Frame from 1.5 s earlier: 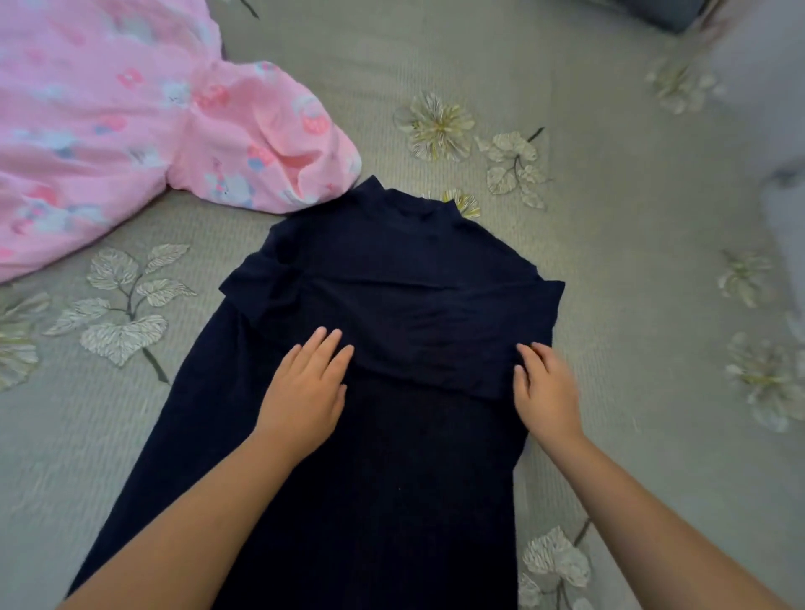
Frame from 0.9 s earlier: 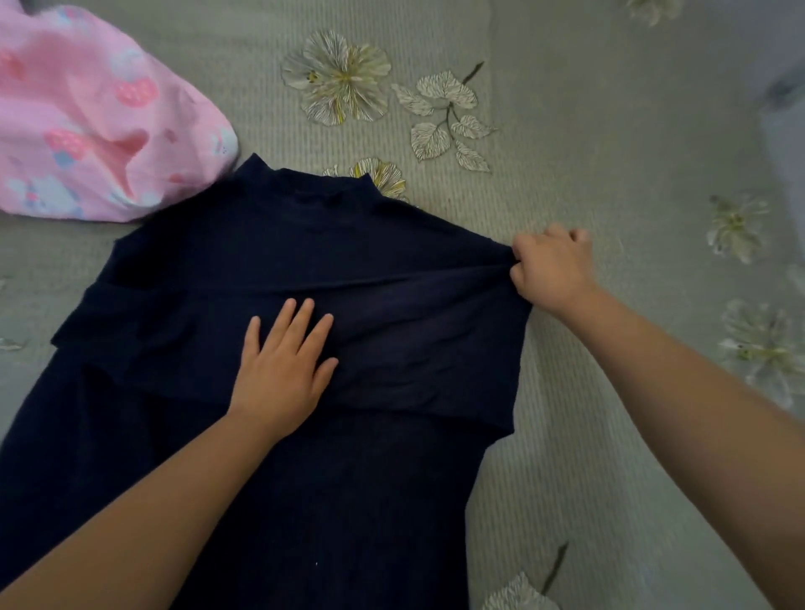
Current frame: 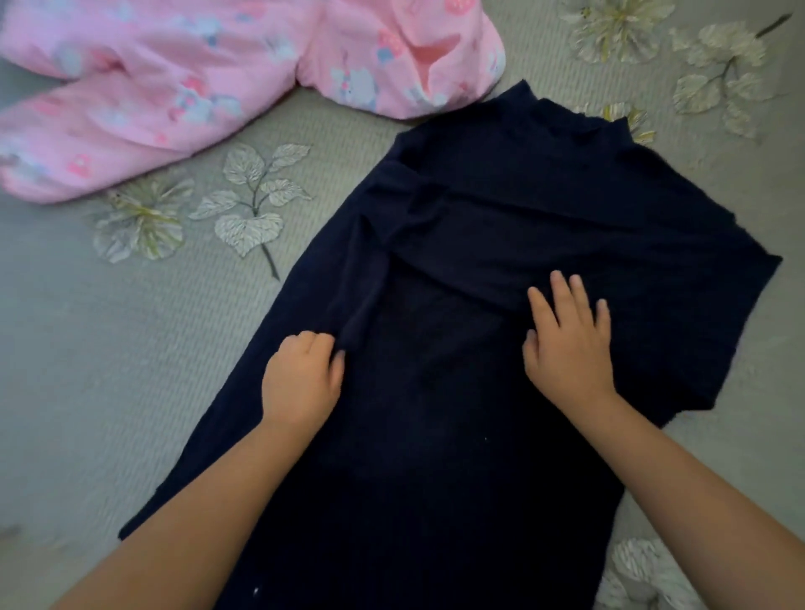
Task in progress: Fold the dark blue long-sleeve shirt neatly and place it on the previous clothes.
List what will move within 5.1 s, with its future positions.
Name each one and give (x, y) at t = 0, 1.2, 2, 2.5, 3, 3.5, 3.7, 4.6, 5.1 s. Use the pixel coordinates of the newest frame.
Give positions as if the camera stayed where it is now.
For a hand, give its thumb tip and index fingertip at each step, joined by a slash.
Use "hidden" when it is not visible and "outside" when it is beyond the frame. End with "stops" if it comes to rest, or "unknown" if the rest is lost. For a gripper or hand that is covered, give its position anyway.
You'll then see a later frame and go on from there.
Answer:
dark blue long-sleeve shirt: (472, 365) (348, 368) (502, 371) (492, 336) (507, 297) (485, 332) (481, 336) (464, 362) (450, 388)
left hand: (339, 357)/(328, 359) (58, 262)/(67, 254) (415, 306)/(417, 266) (383, 176)/(382, 186) (390, 113)/(385, 126) (391, 253)/(378, 245) (375, 230)/(377, 227) (403, 267)/(399, 214) (332, 569)/(314, 522)
right hand: (537, 340)/(537, 297) (370, 312)/(380, 273) (583, 380)/(639, 329) (704, 332)/(683, 320) (702, 339)/(704, 337) (660, 350)/(700, 321) (714, 357)/(728, 341) (599, 359)/(625, 319) outside

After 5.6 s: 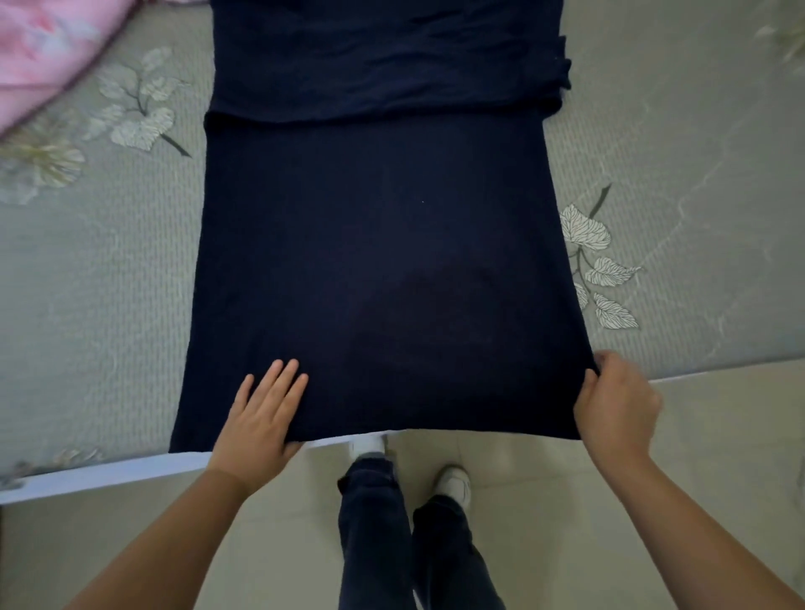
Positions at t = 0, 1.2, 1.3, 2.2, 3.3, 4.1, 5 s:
dark blue long-sleeve shirt: (384, 201) (366, 234) (365, 235) (236, 282) (371, 159) (379, 136) (390, 186)
left hand: (302, 450)/(286, 398) (234, 422)/(252, 370) (216, 434)/(240, 374) outside (233, 54)/(233, 25) (230, 204)/(196, 196) (320, 220)/(319, 167)
right hand: (592, 380)/(600, 366) (576, 417)/(562, 364) (580, 431)/(565, 381) (707, 406)/(708, 290) (502, 38)/(505, 5) (524, 222)/(523, 245) (549, 205)/(579, 225)

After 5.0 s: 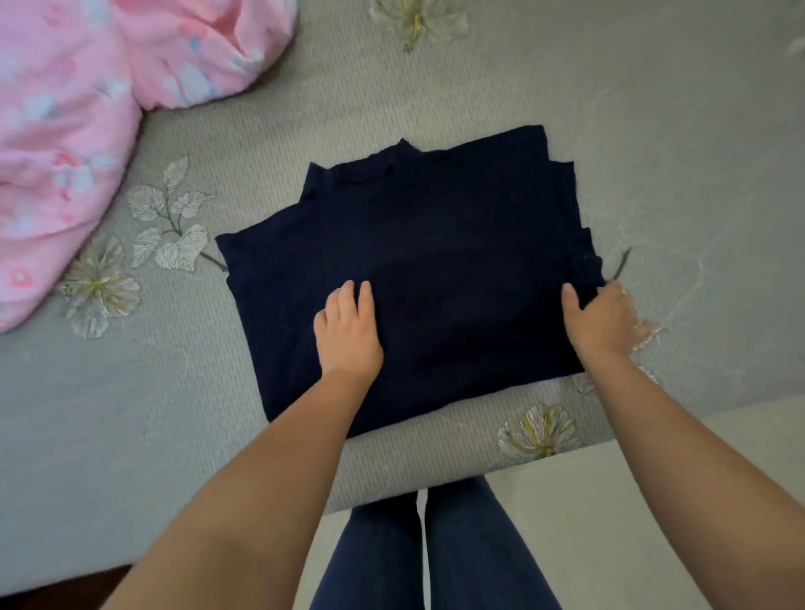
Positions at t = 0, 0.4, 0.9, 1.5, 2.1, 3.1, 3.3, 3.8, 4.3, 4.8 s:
dark blue long-sleeve shirt: (421, 283) (496, 274) (460, 295) (308, 323) (324, 306) outside hidden hidden hidden hidden
left hand: (364, 327)/(355, 277) (510, 194)/(564, 142) (479, 162)/(489, 159) (207, 290)/(233, 252) (231, 338)/(286, 297) outside unknown
right hand: (573, 285)/(602, 294) (562, 294)/(575, 304) (542, 330)/(561, 328) (256, 454)/(257, 446) (276, 419)/(312, 365) outside unknown

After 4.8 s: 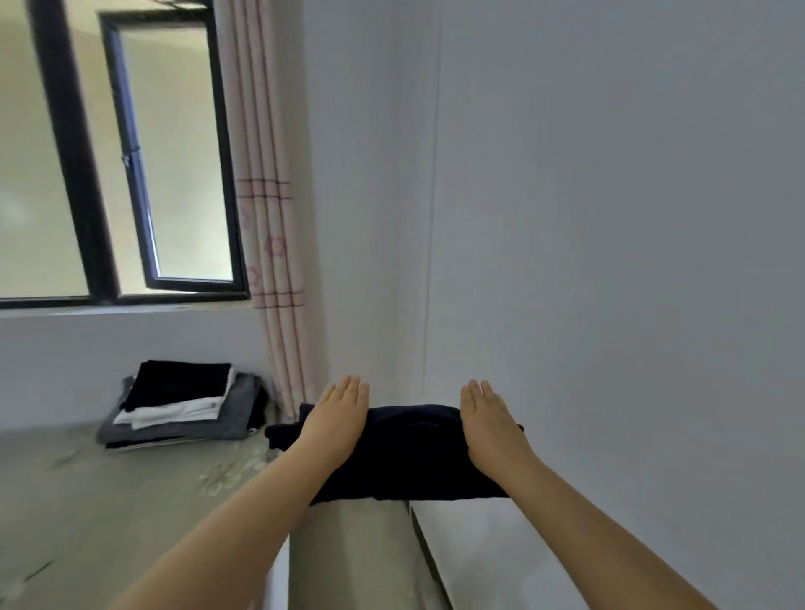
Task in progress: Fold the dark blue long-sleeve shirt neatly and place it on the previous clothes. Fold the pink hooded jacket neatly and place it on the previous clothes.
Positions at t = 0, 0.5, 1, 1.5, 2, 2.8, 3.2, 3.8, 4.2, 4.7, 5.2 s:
dark blue long-sleeve shirt: (409, 453) (286, 360) (246, 348) (191, 342) (173, 366) (154, 386) stops
left hand: (351, 411)/(365, 368) (238, 344)/(248, 317) (204, 342)/(208, 321) (156, 337)/(156, 325) (146, 405)/(154, 387) (44, 505)/(13, 517) outside outside outside outside outside
right hand: (481, 418)/(467, 372) (326, 337)/(315, 311) (272, 332)/(260, 315) (213, 331)/(203, 321) (195, 392)/(188, 382) (120, 466)/(101, 464) outside outside outside (26, 587)/(21, 596) (98, 504)/(93, 511)

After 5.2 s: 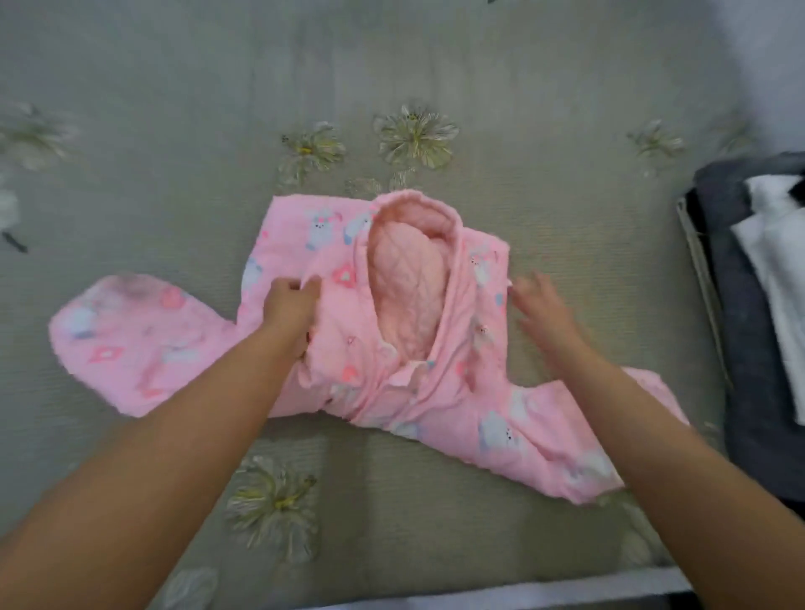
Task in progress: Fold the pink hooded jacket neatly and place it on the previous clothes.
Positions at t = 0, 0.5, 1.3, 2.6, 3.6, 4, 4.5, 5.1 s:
pink hooded jacket: (384, 314) (375, 345) (388, 215) (356, 328) (363, 355) (363, 353) (376, 345) (387, 350)
left hand: (316, 276)/(314, 285) (280, 476)/(250, 494) unknown
right hand: (511, 285)/(510, 276) (382, 482)/(405, 439) unknown

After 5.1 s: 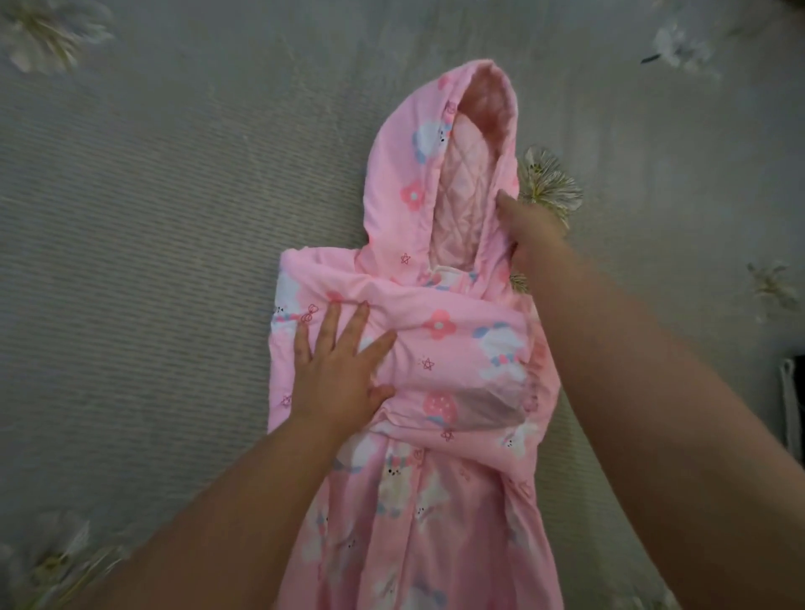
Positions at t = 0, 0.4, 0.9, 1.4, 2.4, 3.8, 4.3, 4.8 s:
pink hooded jacket: (415, 421) (408, 451) (416, 517) (413, 534) (403, 482) hidden outside outside
left hand: (393, 379)/(391, 317) (253, 341)/(252, 316) (402, 499)/(381, 441) (355, 496)/(376, 465) (329, 598)/(379, 470) unknown
right hand: (494, 195)/(493, 211) (537, 382)/(499, 399) (527, 420)/(495, 407) (479, 362)/(478, 328) (438, 536)/(428, 508) unknown

